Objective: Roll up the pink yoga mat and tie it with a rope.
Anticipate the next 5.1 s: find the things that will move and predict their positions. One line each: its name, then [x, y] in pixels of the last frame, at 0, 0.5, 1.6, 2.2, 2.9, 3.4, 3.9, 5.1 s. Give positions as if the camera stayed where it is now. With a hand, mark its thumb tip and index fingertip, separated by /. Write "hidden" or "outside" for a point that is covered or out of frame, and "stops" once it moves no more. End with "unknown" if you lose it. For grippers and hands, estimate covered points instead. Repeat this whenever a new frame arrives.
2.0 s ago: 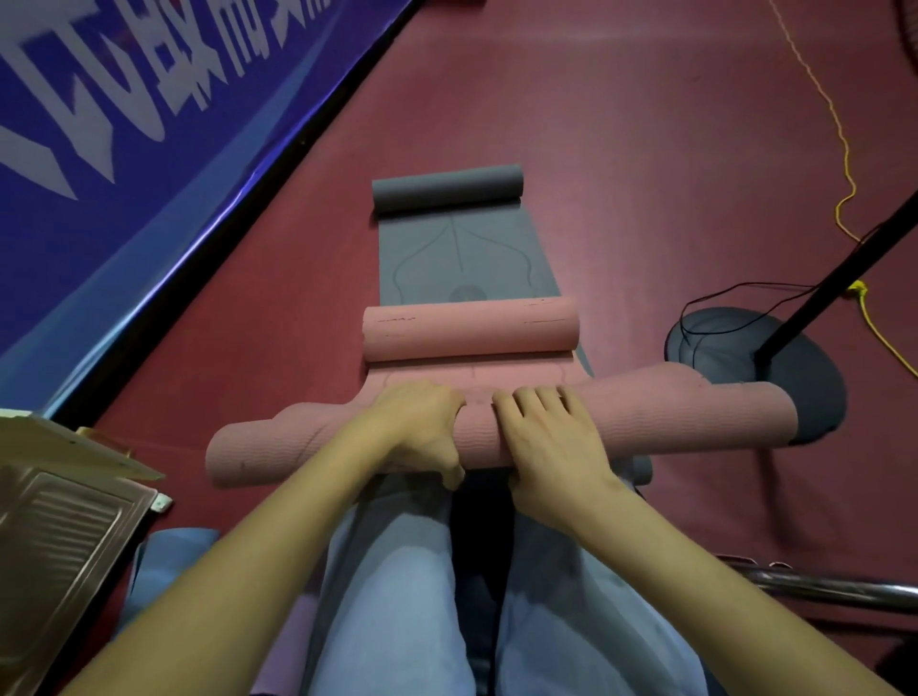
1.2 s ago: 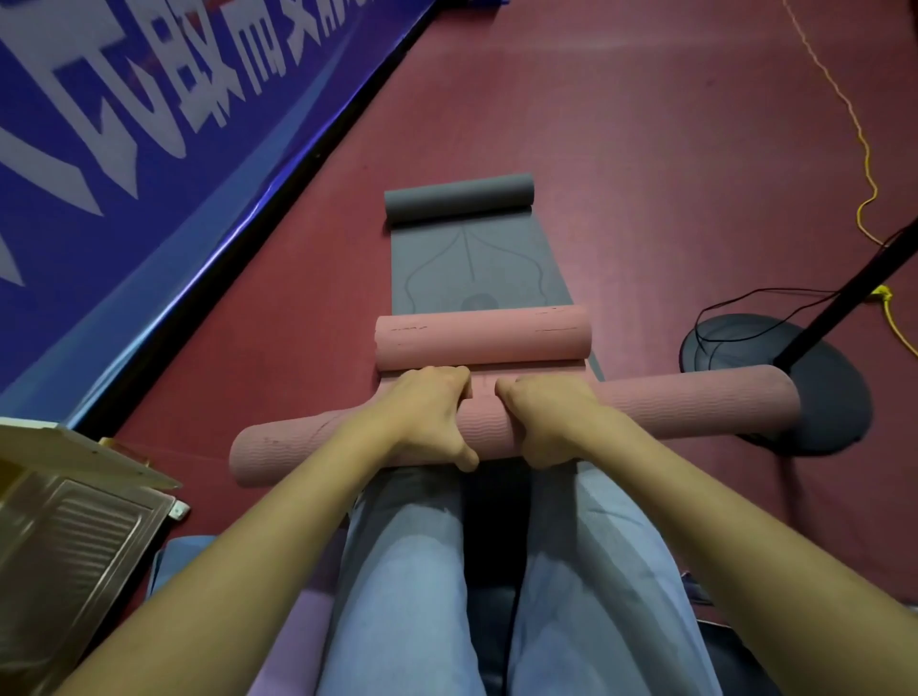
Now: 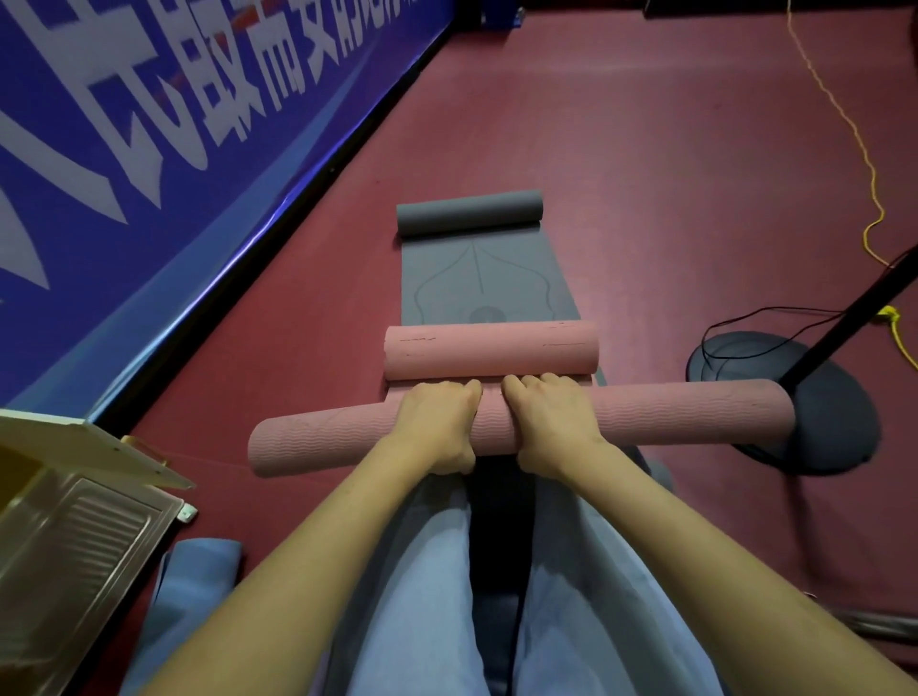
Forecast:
pink yoga mat: [495, 418] [513, 500] [515, 488] [514, 474] [510, 453] [496, 443] [497, 450] [526, 541]
left hand: [466, 451]/[469, 408] [468, 543]/[483, 502] [497, 536]/[489, 472] [497, 529]/[486, 476] [501, 499]/[492, 442] [498, 485]/[467, 426] [478, 496]/[465, 436] [504, 625]/[482, 554]
right hand: [528, 443]/[513, 400] [581, 602]/[547, 524] [548, 555]/[532, 484] [559, 509]/[539, 448] [549, 498]/[502, 418] [550, 496]/[501, 431] [544, 494]/[521, 427] [616, 656]/[566, 561]

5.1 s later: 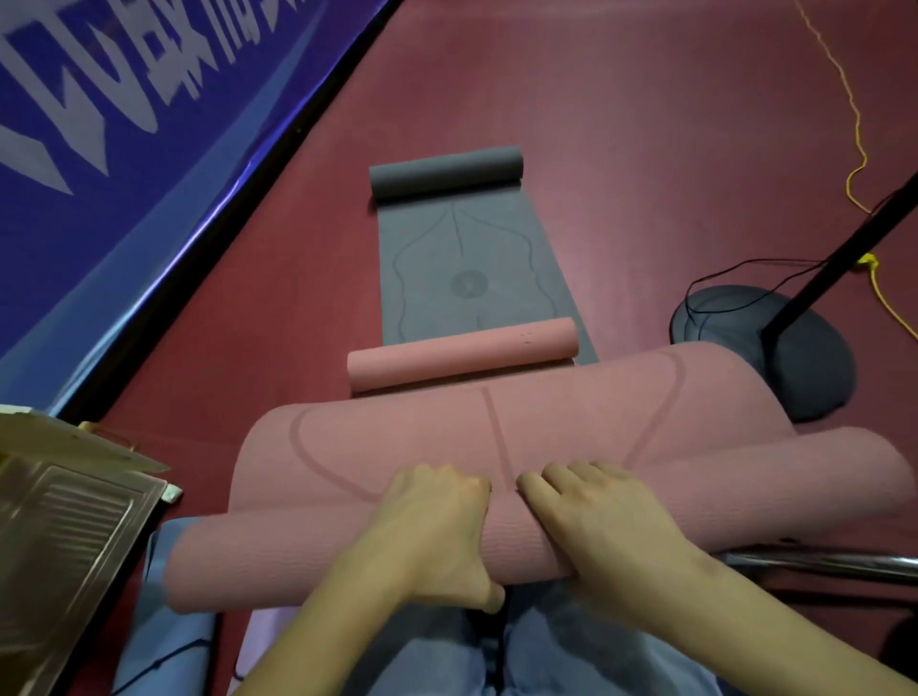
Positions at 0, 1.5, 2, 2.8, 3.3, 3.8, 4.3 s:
pink yoga mat: [509, 502] [495, 461] [482, 447] [476, 428] [495, 409] [491, 392] [487, 403]
left hand: [489, 586]/[465, 518] [497, 530]/[473, 462] [506, 514]/[470, 430] [426, 502]/[426, 424] [441, 469]/[432, 407] [449, 450]/[439, 361] [440, 456]/[417, 391]
right hand: [601, 608]/[551, 520] [527, 534]/[516, 429] [519, 512]/[511, 434] [511, 480]/[503, 405] [564, 473]/[535, 372] [565, 427]/[528, 357] [561, 442]/[524, 368]

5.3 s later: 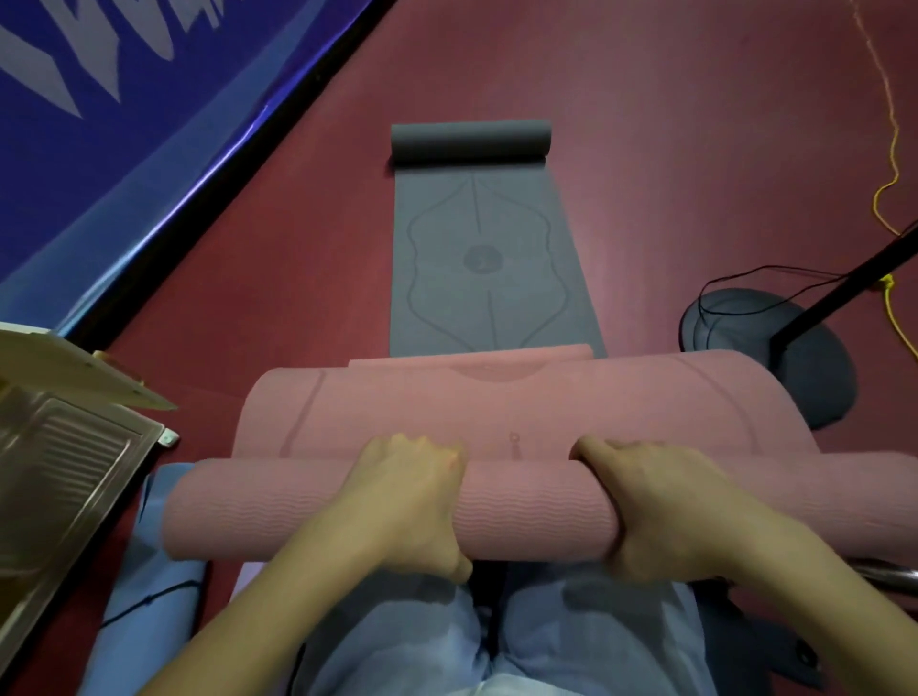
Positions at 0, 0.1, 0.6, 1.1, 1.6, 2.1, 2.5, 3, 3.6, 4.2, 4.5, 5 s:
pink yoga mat: [528, 491] [524, 482] [520, 446] [518, 434] [522, 425] [519, 400] [514, 386] [501, 381] [506, 364] [525, 397] [536, 451] [532, 466]
left hand: [462, 561]/[448, 479] [463, 556]/[449, 471] [472, 507]/[498, 389] [483, 482]/[462, 392] [459, 538]/[441, 418] [473, 456]/[452, 391] [486, 436]/[477, 321] [439, 458]/[409, 357] [439, 419]/[417, 345] [452, 449]/[436, 373] [450, 506]/[441, 426] [460, 547]/[456, 451]
right hand: [610, 562]/[582, 480] [600, 551]/[571, 465] [593, 519]/[583, 412] [596, 480]/[564, 400] [592, 474]/[563, 391] [587, 481]/[576, 377] [589, 417]/[558, 362] [583, 421]/[559, 356] [562, 426]/[549, 330] [599, 435]/[572, 356] [621, 488]/[584, 404] [611, 522]/[578, 430]

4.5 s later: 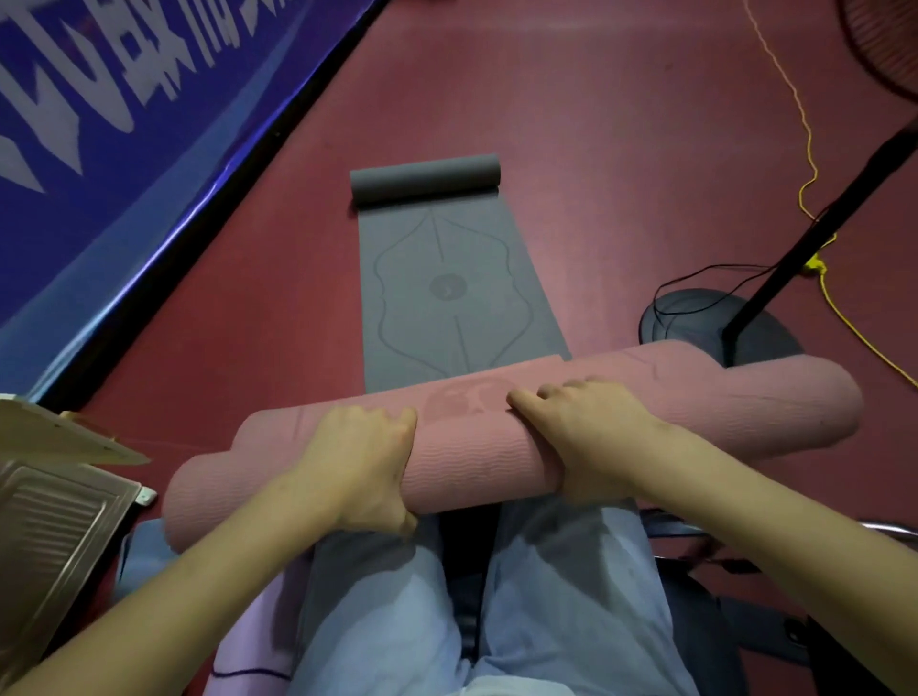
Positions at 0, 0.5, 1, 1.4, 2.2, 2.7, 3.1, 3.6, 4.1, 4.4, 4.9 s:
pink yoga mat: [485, 453] [482, 467] [477, 441] [468, 431] [461, 411] [460, 400] [454, 385] [460, 380] [467, 374] [481, 407] [510, 506]
left hand: [410, 515]/[396, 441] [418, 549]/[413, 463] [409, 488]/[448, 394] [412, 471]/[414, 399] [402, 472]/[389, 403] [412, 455]/[408, 387] [407, 448]/[401, 366] [408, 449]/[388, 368] [415, 431]/[401, 365] [423, 467]/[408, 396] [442, 599]/[430, 499]
right hand: [565, 478]/[524, 405] [557, 510]/[522, 430] [552, 507]/[527, 398] [556, 505]/[521, 398] [524, 470]/[505, 389] [532, 437]/[506, 379] [515, 425]/[496, 359] [508, 421]/[487, 350] [519, 415]/[503, 342] [548, 448]/[523, 368] [598, 571]/[556, 471]

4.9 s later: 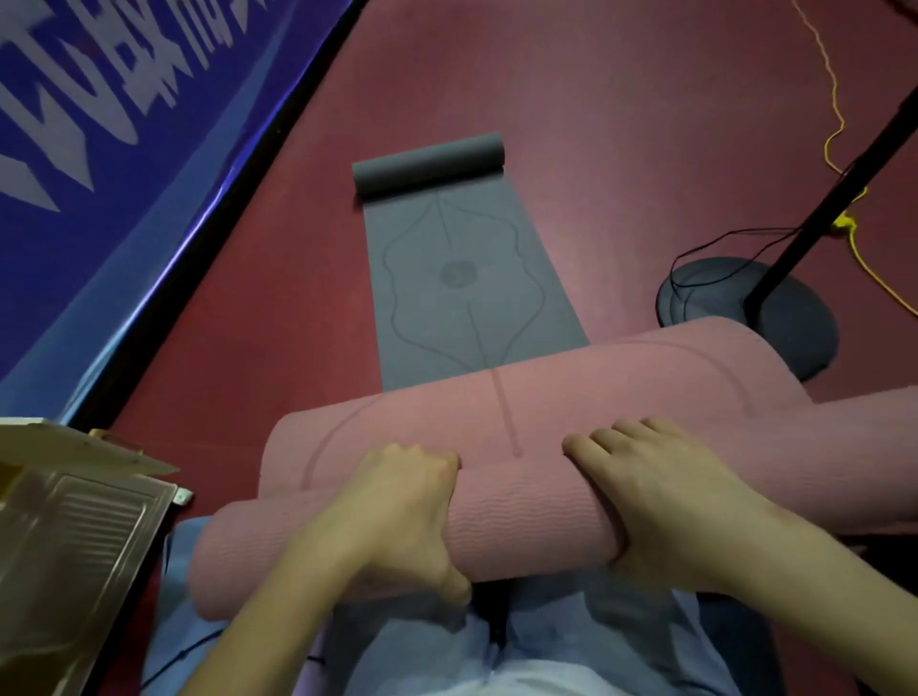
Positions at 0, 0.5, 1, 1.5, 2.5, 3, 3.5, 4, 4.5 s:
pink yoga mat: [525, 498] [508, 469] [496, 458] [493, 430] [491, 405] [492, 415] [503, 453] [500, 423] [502, 399]
left hand: [462, 592]/[445, 494] [448, 543]/[451, 458] [436, 514]/[452, 437] [435, 439]/[445, 353] [457, 492]/[428, 396] [456, 477]/[440, 392] [469, 526]/[452, 447] [466, 466]/[482, 383] [452, 393]/[446, 337]
right hand: [616, 559]/[570, 461] [573, 535]/[552, 426] [576, 499]/[551, 437] [545, 452]/[543, 394] [529, 453]/[531, 379] [535, 467]/[529, 382] [556, 517]/[540, 437] [522, 457]/[520, 361] [551, 470]/[533, 335]

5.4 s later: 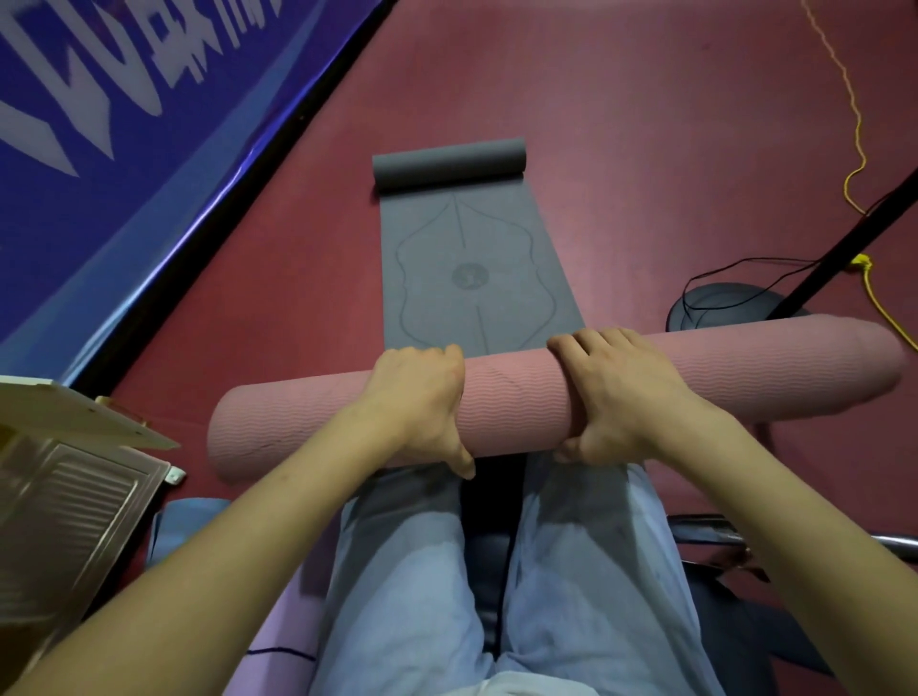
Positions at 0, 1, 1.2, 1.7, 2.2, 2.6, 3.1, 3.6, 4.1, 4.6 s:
pink yoga mat: [519, 403] [528, 439] [525, 435] [517, 410] [511, 404] [507, 396] [515, 414] [529, 445] [517, 417] [512, 394]
left hand: [475, 471]/[448, 379] [481, 489]/[474, 445] [484, 463]/[490, 402] [473, 408]/[463, 357] [478, 394]/[452, 367] [472, 480]/[441, 345] [481, 483]/[435, 393] [491, 528]/[443, 442] [477, 452]/[484, 383] [480, 398]/[462, 353]
right hand: [557, 459]/[555, 356] [566, 458]/[586, 383] [557, 435]/[584, 382] [549, 370]/[574, 376] [535, 341]/[571, 370] [529, 322]/[558, 343] [537, 337]/[565, 354] [548, 383]/[578, 405] [547, 354]/[580, 383] [540, 330]/[553, 353]

